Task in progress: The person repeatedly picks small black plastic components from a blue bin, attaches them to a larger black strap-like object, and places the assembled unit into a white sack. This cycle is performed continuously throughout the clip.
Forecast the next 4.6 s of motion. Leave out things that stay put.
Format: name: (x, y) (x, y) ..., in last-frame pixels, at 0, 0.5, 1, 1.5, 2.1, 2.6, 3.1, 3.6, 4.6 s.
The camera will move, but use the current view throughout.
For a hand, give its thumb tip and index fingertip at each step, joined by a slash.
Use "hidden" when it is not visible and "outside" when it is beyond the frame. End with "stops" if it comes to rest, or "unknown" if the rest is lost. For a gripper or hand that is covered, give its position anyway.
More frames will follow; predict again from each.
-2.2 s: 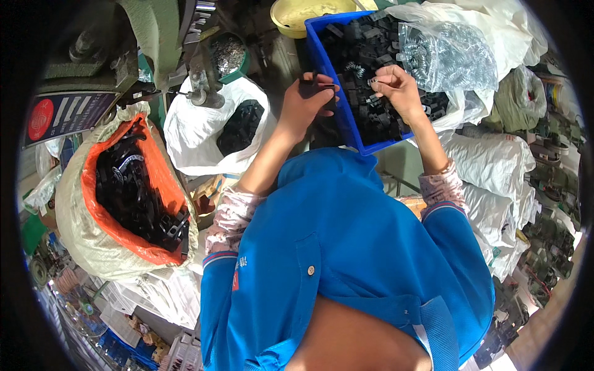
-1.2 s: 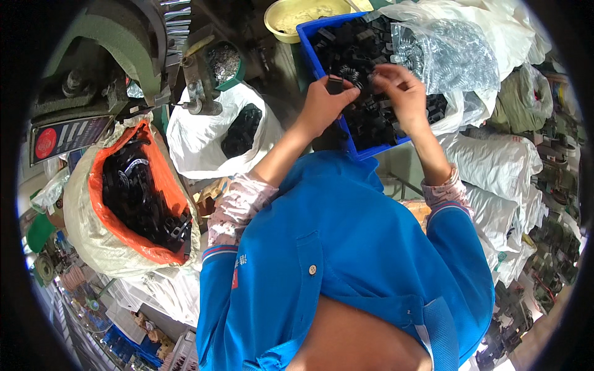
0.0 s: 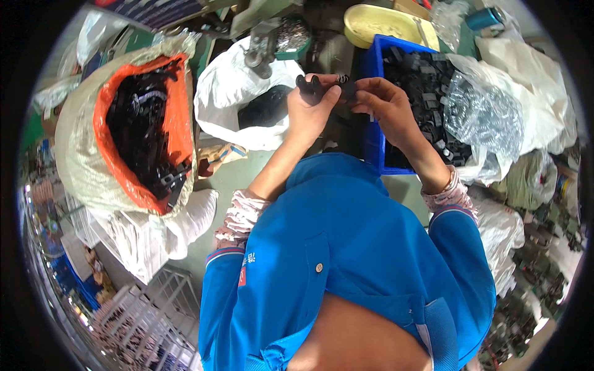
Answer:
curved black plastic strap: (311, 91) (282, 102) (291, 120) (300, 128) (308, 127) (308, 105) (290, 109) (282, 101) (246, 85)
small black plastic block: (348, 91) (315, 83) (324, 73) (322, 83) (322, 93) (323, 89) (291, 99) (285, 90) hidden
small metal spring: (343, 80) (327, 80) (314, 81) (315, 95) hidden hidden hidden hidden hidden
black buckle end piece: hidden hidden hidden hidden hidden hidden hidden (363, 24) (273, 65)
left hand: (338, 90)/(337, 84) (299, 90)/(301, 91) (293, 96)/(297, 87) (307, 117)/(313, 98) (317, 111)/(321, 100) (317, 102)/(308, 107) (290, 113)/(284, 120) (287, 107)/(279, 117) (251, 98)/(237, 101)
right hand: (361, 94)/(354, 85) (325, 83)/(318, 72) (334, 64)/(323, 62) (331, 73)/(326, 72) (329, 88)/(326, 88) (355, 51)/(345, 46) (382, 45)/(379, 40) (376, 25)/(377, 22) (279, 68)/(273, 60)

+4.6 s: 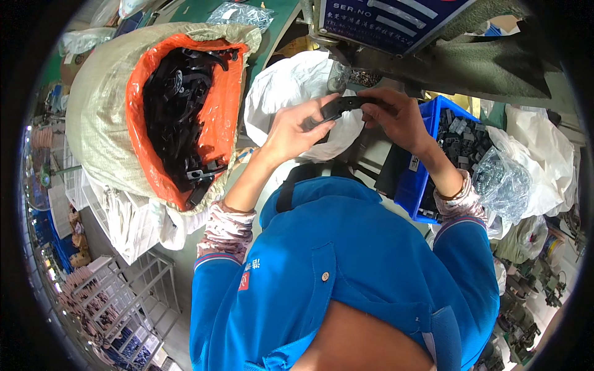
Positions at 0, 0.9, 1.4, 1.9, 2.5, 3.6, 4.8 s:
curved black plastic strap: (328, 110) (331, 80) (327, 78) (329, 78) hidden hidden hidden
black buckle end piece: (360, 101) (354, 81) (360, 80) (355, 83) hidden hidden hidden
curved black plastic strap: hidden hidden hidden hidden hidden (275, 120) (398, 163)
left hand: (329, 125)/(315, 123) (323, 91)/(323, 77) (320, 91)/(318, 80) (315, 91)/(316, 79) (267, 93)/(269, 78) (281, 99)/(279, 96) (413, 160)/(416, 145)
right hand: (366, 107)/(360, 95) (359, 90)/(358, 81) (359, 87)/(359, 82) (363, 77)/(365, 68) (385, 76)/(385, 70) (389, 114)/(389, 106) (432, 146)/(433, 144)

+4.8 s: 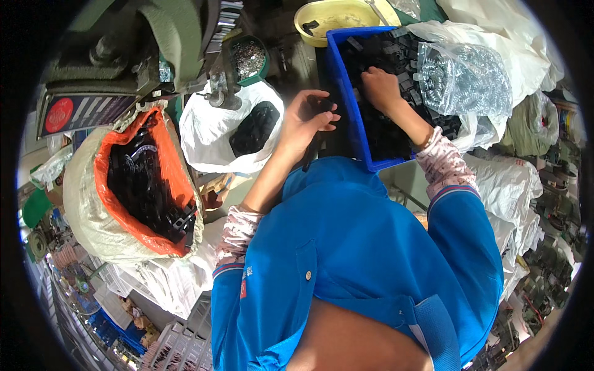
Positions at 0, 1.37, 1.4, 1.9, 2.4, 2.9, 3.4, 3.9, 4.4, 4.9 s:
curved black plastic strap: (316, 125) (351, 86) (348, 85) (306, 96) (245, 131) (239, 131) (243, 132) (254, 146) (267, 148) (275, 149)
small black plastic block: hidden (368, 90) (366, 90) (322, 90) (262, 112) (266, 109) (266, 107) (269, 101) (274, 89) (278, 100)
small metal spring: hidden (390, 87) (389, 87) (317, 85) (251, 108) (254, 117) (255, 114) (259, 107) (268, 100) (277, 114)
left hand: (329, 114)/(325, 97) (370, 95)/(371, 83) (367, 97)/(370, 82) (329, 102)/(323, 84) (262, 117)/(248, 105) (252, 119)/(250, 116) (251, 118)/(249, 116) (238, 116)/(247, 115) (279, 135)/(271, 120) (286, 135)/(282, 116)
right hand: (366, 81)/(367, 79) (395, 91)/(394, 82) (393, 90)/(392, 81) (337, 88)/(322, 86) (273, 104)/(266, 107) (277, 107)/(270, 103) (276, 106)/(270, 101) (277, 97)/(271, 96) (283, 78)/(276, 79) (282, 90)/(277, 88)

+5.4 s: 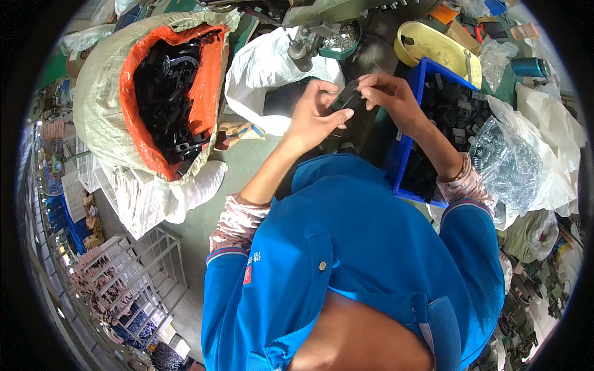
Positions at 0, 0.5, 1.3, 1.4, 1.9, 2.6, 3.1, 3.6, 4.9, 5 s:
curved black plastic strap: (334, 109) (325, 111) (321, 80) (310, 82) (288, 74) (291, 50) (285, 46) (285, 43) hidden hidden
small black plastic block: (351, 92) (339, 101) hidden hidden hidden hidden hidden hidden hidden hidden
black buckle end piece: (407, 40) (407, 40) (370, 60) (347, 66) (314, 61) (317, 45) (332, 49) (307, 37) hidden hidden
curved black plastic strap: hidden hidden hidden hidden hidden hidden hidden hidden (162, 118) (195, 107)
left hand: (347, 110)/(339, 93) (337, 108)/(325, 111) (323, 96)/(309, 94) (315, 96)/(298, 94) (287, 85)/(283, 77) (289, 58)/(293, 42) (280, 57)/(277, 48) (279, 59)/(279, 46) (139, 105)/(146, 101) (174, 82)/(188, 80)
right hand: (362, 95)/(355, 89) (414, 32)/(413, 29) (383, 67)/(375, 51) (359, 71)/(353, 57) (315, 70)/(311, 56) (316, 52)/(319, 45) (340, 38)/(337, 35) (359, 49)/(358, 39) (294, 42)/(296, 44) (293, 48)/(295, 41)

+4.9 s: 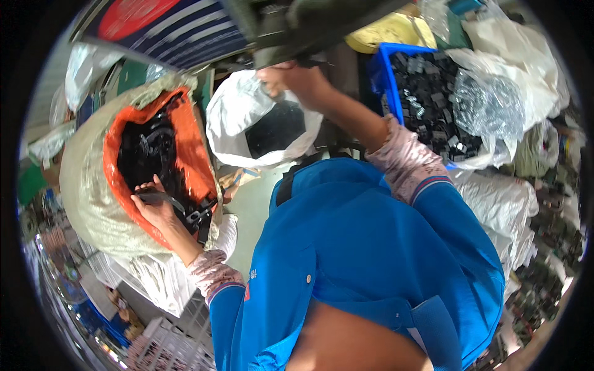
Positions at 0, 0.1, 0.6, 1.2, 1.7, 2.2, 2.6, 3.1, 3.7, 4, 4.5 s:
curved black plastic strap: (162, 198) (189, 175) (349, 114) (372, 109) (358, 107) (379, 107) (389, 114) (352, 101) (330, 102) (336, 128) (343, 137)
small black plastic block: hidden hidden hidden hidden (374, 104) (394, 106) (403, 112) (378, 100) (364, 92) (361, 78) (361, 77)
small metal spring: hidden hidden hidden hidden hidden (414, 101) (406, 112) (374, 86) (356, 82) (348, 81) (352, 85)
left hand: (134, 193)/(139, 186) (159, 159)/(172, 152) (369, 112)/(365, 102) (388, 117)/(384, 103) (378, 114)/(373, 101) (395, 115)/(393, 101) (399, 120)/(398, 103) (374, 97)/(366, 87) (351, 97)/(350, 102) (317, 100)/(327, 99) (346, 115)/(345, 103)
right hand: (262, 78)/(264, 80) (264, 86)/(262, 77) (392, 115)/(396, 109) (415, 107)/(414, 99) (401, 93)/(400, 93) (419, 101)/(418, 101) (411, 108)/(410, 102) (390, 102)/(378, 94) (376, 95)/(365, 81) (376, 76)/(366, 72) (375, 69)/(361, 67)

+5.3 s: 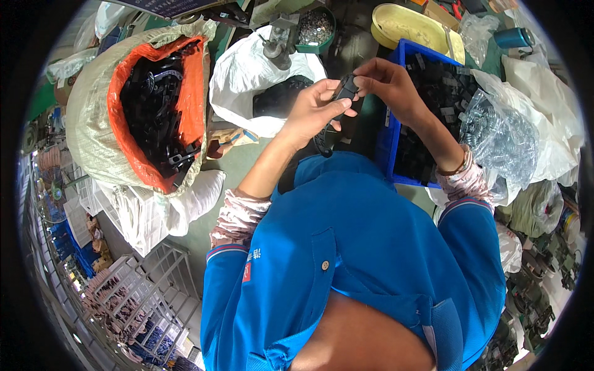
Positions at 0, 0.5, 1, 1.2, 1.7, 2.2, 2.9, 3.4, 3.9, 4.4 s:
curved black plastic strap: (329, 111) (330, 98) (295, 95) (292, 85) (276, 70) (260, 68) (260, 44) (258, 46) (261, 44) (233, 70)
black buckle end piece: hidden hidden hidden (393, 13) (318, 48) (295, 56) (286, 41) (298, 41) (287, 40) (254, 66)
left hand: (349, 102)/(348, 92) (347, 99)/(330, 99) (308, 101)/(292, 103) (302, 94)/(287, 97) (281, 80)/(268, 86) (264, 79)/(252, 81) (255, 55)/(255, 39) (254, 60)/(249, 48) (257, 57)/(252, 45) (229, 81)/(228, 56)
right hand: (359, 83)/(354, 77) (385, 45)/(375, 40) (376, 29)/(383, 30) (383, 9)/(380, 10) (331, 40)/(319, 44) (301, 64)/(294, 49) (284, 50)/(281, 37) (295, 48)/(296, 38) (330, 41)/(328, 29) (335, 36)/(334, 28)

